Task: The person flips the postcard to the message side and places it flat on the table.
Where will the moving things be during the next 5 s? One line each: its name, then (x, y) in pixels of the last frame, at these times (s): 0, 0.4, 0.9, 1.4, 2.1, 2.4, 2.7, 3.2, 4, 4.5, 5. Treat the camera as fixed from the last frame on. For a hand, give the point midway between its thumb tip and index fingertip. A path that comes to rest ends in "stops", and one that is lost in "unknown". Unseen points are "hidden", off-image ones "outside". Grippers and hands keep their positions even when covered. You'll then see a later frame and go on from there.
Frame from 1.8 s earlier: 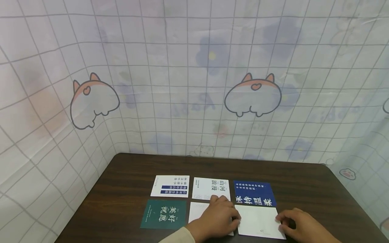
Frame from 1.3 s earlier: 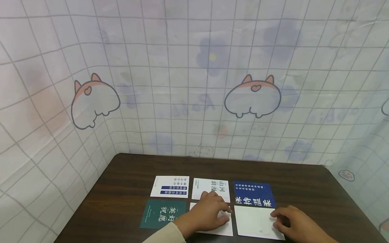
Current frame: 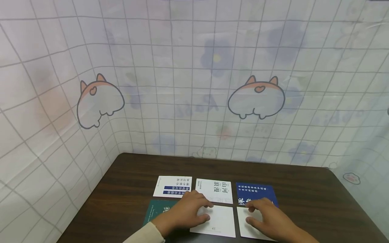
left hand: (210, 208) (207, 208) (202, 206) (195, 205) (187, 203) (183, 203) (179, 203) (172, 204) (165, 205) (160, 205) (154, 204)
right hand: (242, 209) (238, 209) (232, 207) (228, 206) (219, 206) (215, 205) (210, 205) (205, 205) (197, 205) (193, 206) (188, 208)

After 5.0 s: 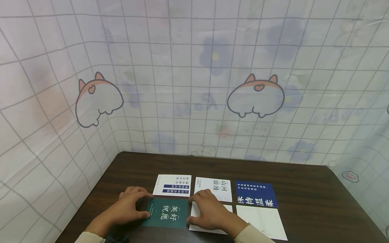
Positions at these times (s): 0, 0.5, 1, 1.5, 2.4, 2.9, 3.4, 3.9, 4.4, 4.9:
green postcard with white back: (166, 213) (166, 213) (166, 213) (166, 213) (166, 211) (165, 211) (165, 210) (166, 210) (165, 207) (166, 204)
left hand: (154, 202) (152, 203) (152, 203) (152, 204) (153, 204) (152, 203) (152, 201) (152, 196) (152, 193) (150, 195)
right hand: (187, 206) (186, 207) (184, 207) (184, 208) (184, 210) (184, 209) (184, 206) (185, 201) (187, 198) (187, 203)

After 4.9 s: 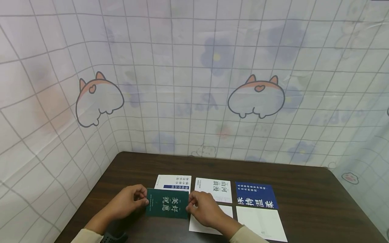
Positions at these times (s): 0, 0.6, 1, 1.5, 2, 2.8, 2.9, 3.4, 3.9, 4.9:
green postcard with white back: (168, 204) (167, 201) (167, 201) (167, 202) (166, 205) (167, 210) (167, 210) (166, 212) stops
left hand: (149, 195) (149, 196) (150, 195) (149, 197) (148, 197) (151, 203) (151, 204) (151, 206) (151, 208) (150, 193)
right hand: (187, 203) (188, 203) (188, 202) (187, 203) (187, 204) (186, 210) (186, 211) (185, 212) (184, 213) (186, 196)

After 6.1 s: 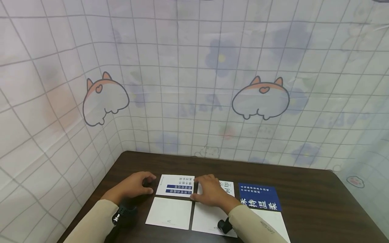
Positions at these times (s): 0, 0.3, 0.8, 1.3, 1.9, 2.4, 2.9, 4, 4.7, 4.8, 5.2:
left hand: (155, 183) (157, 182) (160, 180) (160, 180) (160, 181) (161, 180) (161, 179) stops
right hand: (192, 185) (192, 184) (192, 182) (191, 182) (191, 182) (191, 182) (192, 181) (196, 177) (195, 181) stops

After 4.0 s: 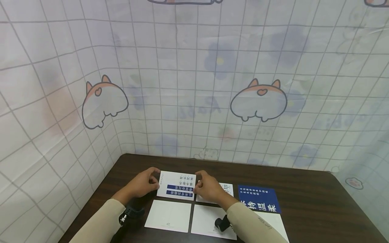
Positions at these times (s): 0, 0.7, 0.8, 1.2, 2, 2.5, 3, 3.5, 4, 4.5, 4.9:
right hand: (195, 179) (194, 183) (195, 183) (194, 183) (195, 183) (195, 183) (193, 184) (192, 187) stops

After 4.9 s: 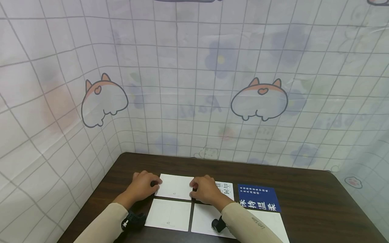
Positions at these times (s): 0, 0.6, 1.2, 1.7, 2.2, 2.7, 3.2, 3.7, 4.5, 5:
left hand: (162, 183) (162, 182) (175, 179) (181, 181) (187, 181) (192, 182) (195, 183) (198, 185) stops
right hand: (190, 188) (192, 185) (201, 182) (207, 184) (213, 185) (219, 187) (225, 187) stops

